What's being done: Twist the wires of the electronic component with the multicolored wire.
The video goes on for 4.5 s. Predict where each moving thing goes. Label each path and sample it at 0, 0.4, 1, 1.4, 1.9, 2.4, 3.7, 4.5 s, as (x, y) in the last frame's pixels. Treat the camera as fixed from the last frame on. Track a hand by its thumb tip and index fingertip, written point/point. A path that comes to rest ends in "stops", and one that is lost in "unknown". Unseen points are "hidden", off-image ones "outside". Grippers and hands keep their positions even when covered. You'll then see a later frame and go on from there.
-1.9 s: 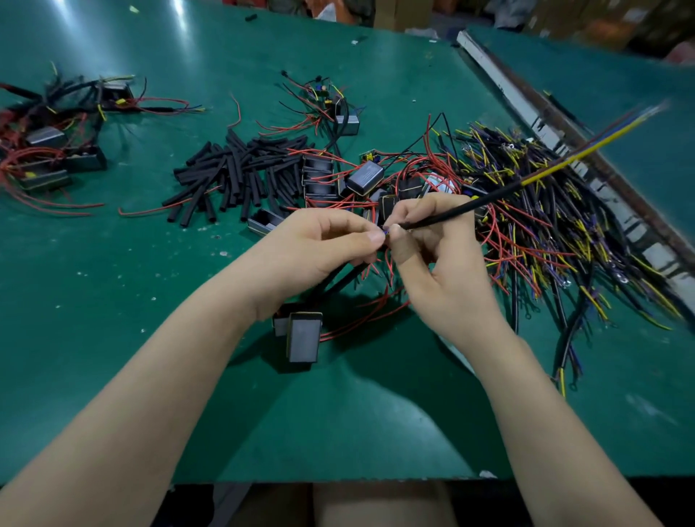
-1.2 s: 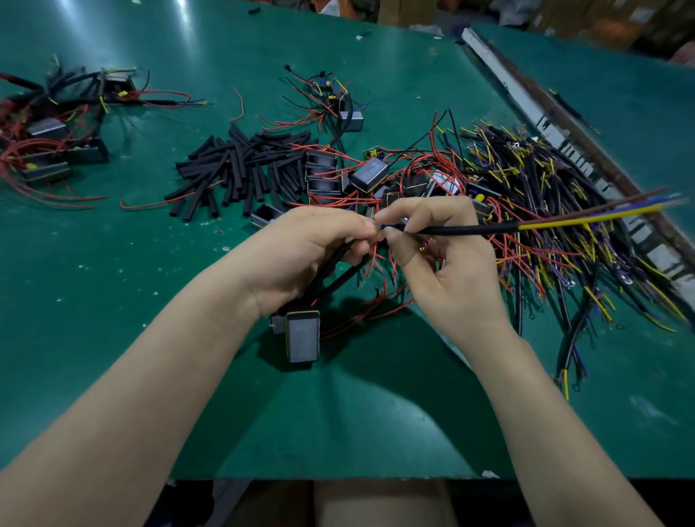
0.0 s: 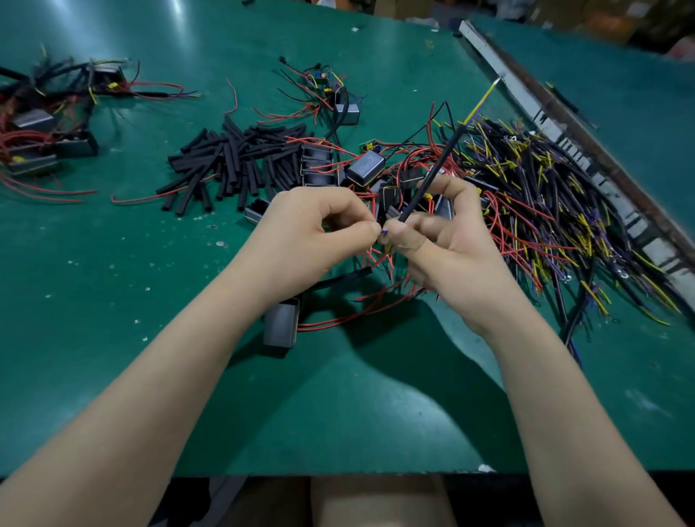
black box component with red wires and sleeves: (281, 324) (282, 323) (278, 325) (282, 322) (274, 319) (277, 315) (305, 309) (302, 311)
black-sheathed multicolored wire: (440, 163) (473, 163) (448, 174) (445, 138) (454, 152) (481, 171) (460, 246) (472, 153)
left hand: (374, 227)/(373, 239) (374, 226)/(374, 235) (380, 231)/(380, 238) (369, 218)/(375, 229) (373, 225)/(382, 243) (361, 225)/(372, 235) (359, 204)/(367, 205) (357, 206)/(366, 204)
right hand: (390, 221)/(417, 191) (388, 220)/(402, 201) (391, 225)/(413, 203) (410, 195)/(447, 180) (406, 202)/(403, 197) (409, 201)/(430, 191) (380, 222)/(386, 252) (389, 218)/(378, 202)

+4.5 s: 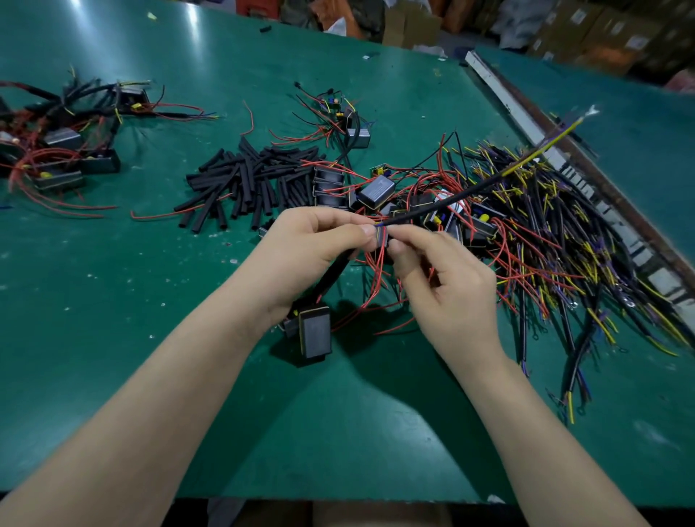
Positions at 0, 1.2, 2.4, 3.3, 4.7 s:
black box component with red wires and sleeves: (314, 331) (314, 328) (313, 339) (313, 332) (305, 342)
black-sheathed multicolored wire: (483, 185) (435, 310) (456, 290) (493, 208) (420, 192)
left hand: (371, 230)/(380, 229) (374, 230)/(381, 237) (384, 243)/(383, 243) (390, 240)/(394, 241) (376, 250)/(384, 258)
right hand: (401, 243)/(391, 227) (379, 260)/(379, 237) (396, 252)/(381, 244) (407, 238)/(402, 240) (392, 248)/(391, 246)

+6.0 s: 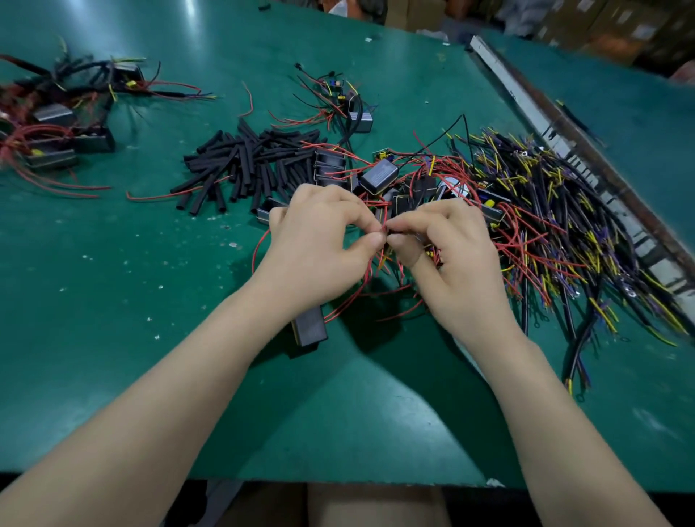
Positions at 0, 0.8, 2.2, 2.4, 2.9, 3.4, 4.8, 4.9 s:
left hand: (384, 233)/(385, 236) (400, 231)/(400, 245) (388, 222)/(393, 225) (383, 223)/(388, 226) (388, 229)/(393, 232) (389, 234)/(399, 241) (399, 237)/(398, 238) (398, 239)/(397, 238)
right hand: (395, 232)/(392, 224) (406, 227)/(402, 228) (411, 227)/(403, 220) (402, 229)/(393, 222) (411, 230)/(400, 219) (391, 232)/(386, 229) (400, 242)/(400, 239) (406, 241)/(400, 241)

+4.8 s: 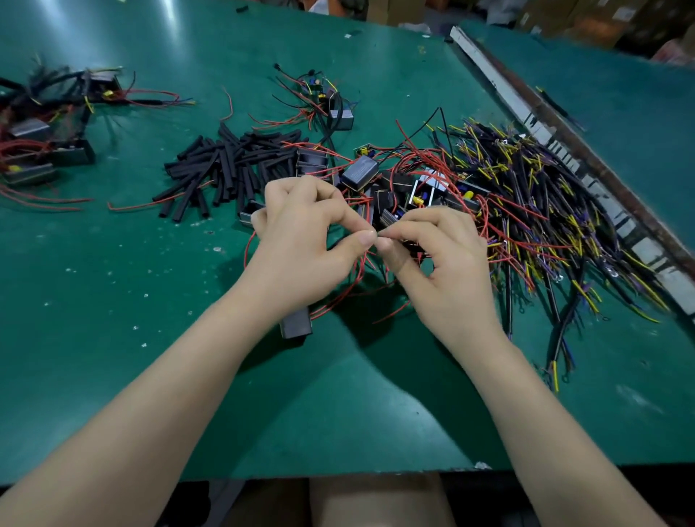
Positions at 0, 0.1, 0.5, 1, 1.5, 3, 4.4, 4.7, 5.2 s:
black box component with red wires and sleeves: (295, 323) (298, 323) (300, 314) (291, 302) (285, 306) (265, 310) (284, 315) (289, 314) (302, 301)
black-sheathed multicolored wire: hidden hidden (433, 251) (431, 246) (438, 250) (426, 257) (473, 194) (474, 229) (498, 245)
left hand: (379, 231)/(378, 233) (378, 233)/(377, 233) (381, 237)/(370, 225) (362, 243)/(357, 232) (363, 246)/(359, 239) (367, 254)/(364, 248) (378, 243)/(375, 240) (369, 232)/(364, 226) (361, 193)/(359, 189)
right hand: (380, 236)/(380, 233) (385, 235)/(381, 236) (395, 234)/(389, 227) (399, 239)/(392, 235) (398, 243)/(402, 229) (383, 256)/(398, 248) (423, 216)/(416, 218) (399, 232)/(396, 224) (416, 229)/(409, 214)

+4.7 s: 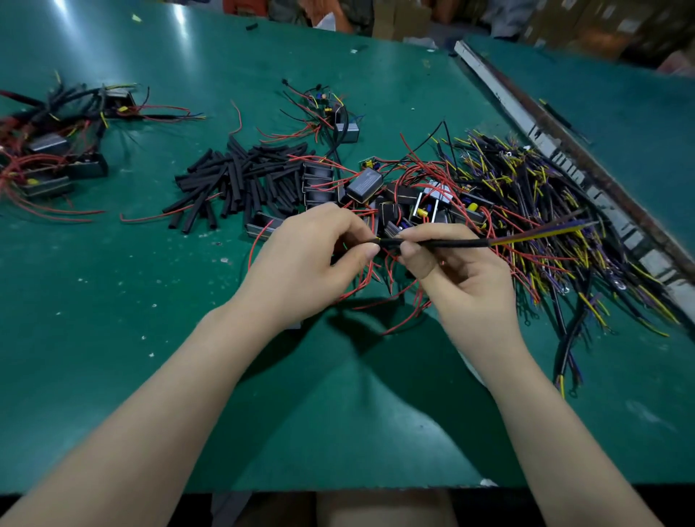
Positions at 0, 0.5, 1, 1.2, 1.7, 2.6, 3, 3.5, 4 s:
black box component with red wires and sleeves: (294, 325) (308, 312) (310, 309) (310, 311) (314, 314) (323, 338) (323, 341) (317, 345) (310, 352)
black-sheathed multicolored wire: (478, 242) (502, 258) (513, 272) (516, 275) (515, 285) (541, 291) (543, 279) (537, 273) (517, 229)
left hand: (374, 244)/(369, 239) (366, 207)/(364, 203) (366, 231)/(366, 216) (367, 237)/(375, 224) (375, 248)/(376, 251) (397, 249)/(403, 257) (401, 247)/(413, 240) (402, 251)/(418, 251) (406, 254)/(419, 252)
right hand: (403, 245)/(400, 237) (421, 242)/(413, 228) (425, 235)/(412, 229) (424, 233)/(415, 227) (429, 223)/(408, 233) (439, 224)/(441, 203) (438, 227)/(436, 203) (427, 220)/(428, 207) (463, 201)/(447, 218)

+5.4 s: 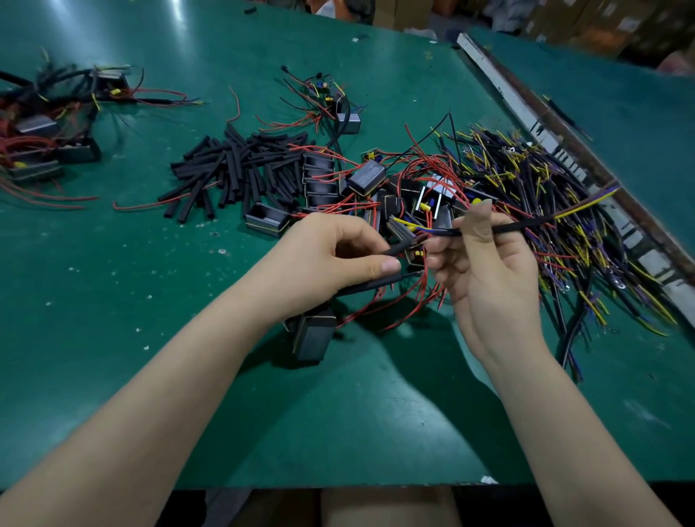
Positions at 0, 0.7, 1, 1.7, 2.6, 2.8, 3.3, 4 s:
black box component with red wires and sleeves: (313, 336) (310, 332) (316, 332) (311, 335) (301, 338) (301, 337) (309, 333) (324, 324)
black-sheathed multicolored wire: (519, 225) (505, 224) (523, 222) (528, 220) (512, 220) (520, 218) (522, 217) (527, 231)
left hand: (400, 266)/(392, 265) (403, 265)/(384, 258) (407, 253)/(398, 259) (404, 242)/(413, 242) (391, 249)/(399, 258) (391, 238)/(398, 241) (400, 275)/(391, 259) (390, 233)/(395, 235)
right hand: (480, 204)/(461, 224) (464, 212)/(446, 221) (458, 215)/(443, 220) (457, 216)/(445, 227) (448, 216)/(431, 232) (446, 217)/(431, 230) (458, 210)/(442, 225) (453, 219)/(436, 224)

